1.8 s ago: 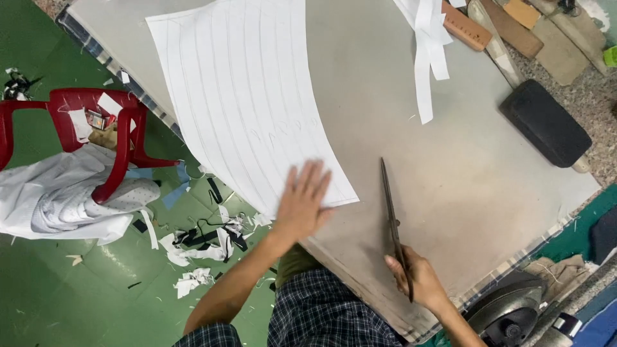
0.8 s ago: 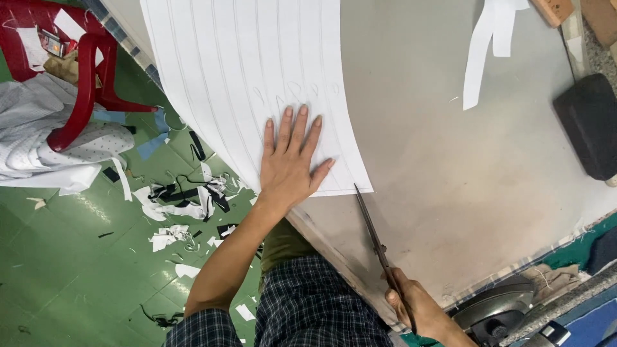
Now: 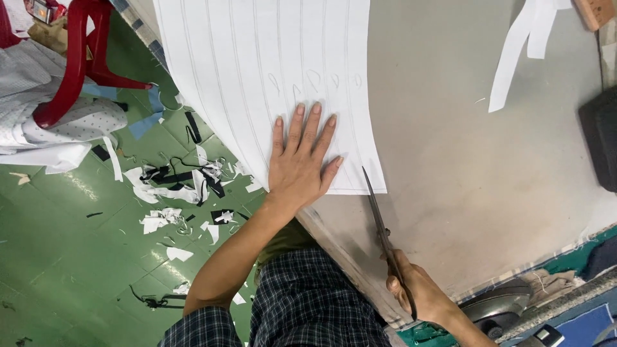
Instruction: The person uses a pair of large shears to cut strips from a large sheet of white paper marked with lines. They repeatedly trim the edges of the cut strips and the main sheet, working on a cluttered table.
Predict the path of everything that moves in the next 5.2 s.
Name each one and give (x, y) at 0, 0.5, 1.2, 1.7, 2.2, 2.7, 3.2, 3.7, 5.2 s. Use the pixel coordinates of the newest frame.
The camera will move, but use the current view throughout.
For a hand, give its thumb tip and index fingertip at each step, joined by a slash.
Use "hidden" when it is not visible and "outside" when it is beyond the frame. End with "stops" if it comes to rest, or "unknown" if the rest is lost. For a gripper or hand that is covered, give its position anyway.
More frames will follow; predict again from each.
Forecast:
large metal shears: (384, 236) (382, 232) (382, 233) (378, 217) (374, 208) (375, 208) (371, 193) (367, 185) (354, 153)
large white lined sheet: (278, 75) (278, 76) (278, 77) (276, 71) (275, 69) (276, 72) (273, 64) (274, 65) (257, 8)
left hand: (343, 156)/(335, 115) (343, 156)/(334, 116) (344, 156)/(335, 115) (344, 156)/(333, 114) (343, 155)/(332, 113) (343, 153)/(332, 113) (341, 156)/(320, 112) (339, 158)/(317, 115) (332, 35)/outside
right hand: (386, 277)/(378, 262) (388, 275)/(379, 263) (385, 275)/(382, 268) (383, 259)/(373, 243) (375, 247)/(370, 241) (374, 246)/(371, 244) (369, 235)/(366, 231) (361, 225)/(361, 223) (344, 190)/(352, 164)

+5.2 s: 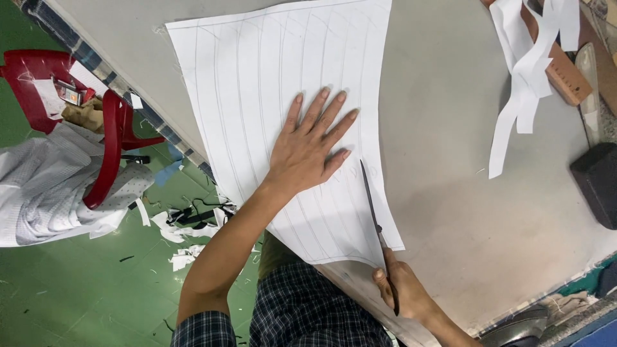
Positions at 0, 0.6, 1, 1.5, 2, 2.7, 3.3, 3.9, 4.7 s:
large metal shears: (377, 229) (377, 232) (370, 211) (366, 210) (361, 185) (358, 183) (357, 171) (356, 157) (357, 131)
large white lined sheet: (287, 135) (288, 133) (284, 124) (285, 124) (283, 117) (287, 113) (289, 108) (289, 101) (287, 95)
left hand: (351, 149)/(357, 109) (351, 149)/(357, 110) (350, 148)/(350, 103) (350, 147)/(353, 105) (347, 135)/(347, 90) (352, 71)/(369, 26) (352, 68)/(365, 18) (350, 63)/(364, 16) (350, 60)/(359, 8)
right hand: (374, 269)/(375, 234) (375, 273)/(363, 252) (366, 248)/(365, 249) (360, 246)/(365, 256) (355, 223)/(347, 216) (352, 217)/(351, 228) (349, 206)/(348, 216) (344, 189)/(344, 204) (342, 162)/(342, 177)

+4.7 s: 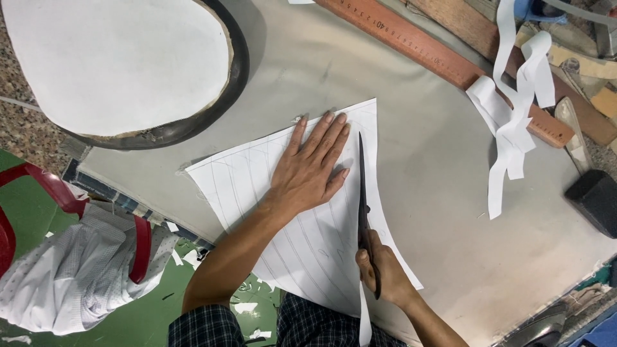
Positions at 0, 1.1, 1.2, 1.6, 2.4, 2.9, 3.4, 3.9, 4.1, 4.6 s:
large metal shears: (364, 210) (364, 210) (365, 211) (363, 192) (416, 223) (455, 285) (457, 290) (464, 295) (464, 295) (450, 309)
large white lined sheet: (301, 209) (301, 210) (301, 210) (300, 209) (290, 200) (265, 169) (291, 185) stops
curved white paper strip: hidden hidden hidden hidden (365, 194) (365, 194) (365, 194) (365, 194) (410, 259) (397, 232)
left hand: (349, 167)/(349, 124) (348, 165)/(348, 122) (348, 165)/(348, 122) (349, 166)/(347, 123) (349, 167)/(347, 125) (383, 223)/(370, 190) outside/(418, 312) (426, 292)/(418, 257) outside/(438, 331) (434, 227)/(442, 194)
right hand: (358, 249)/(358, 250) (358, 246)/(359, 252) (361, 249)/(356, 251) (357, 231)/(354, 229) (396, 257)/(397, 249) (434, 313)/(441, 306) (447, 323)/(440, 310) (451, 329)/(450, 313) (449, 326)/(450, 313) (444, 344)/(444, 330)

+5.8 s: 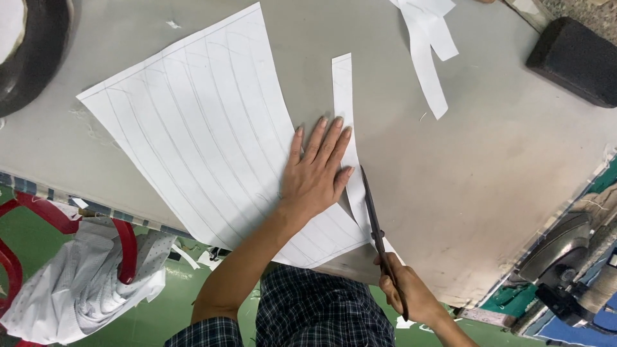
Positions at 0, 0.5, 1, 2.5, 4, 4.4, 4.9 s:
large metal shears: (378, 236) (382, 239) (378, 237) (372, 226) (471, 203) (470, 203) (410, 245)
large white lined sheet: (222, 149) (222, 149) (222, 149) (222, 149) (155, 164) (151, 180) (151, 180)
curved white paper strip: (352, 169) (352, 165) (351, 162) (351, 164) (341, 128) (323, 123) (382, 260)
left hand: (355, 166)/(350, 128) (358, 171)/(350, 128) (357, 171)/(349, 128) (350, 164)/(349, 128) (248, 191)/(222, 157) (357, 201)/(369, 183) (394, 247)/(409, 234)
right hand: (378, 275)/(373, 269) (383, 278)/(378, 272) (376, 275)/(375, 269) (369, 263)/(368, 258) (442, 233)/(455, 232) (432, 228)/(453, 225) (354, 294)/(379, 274)

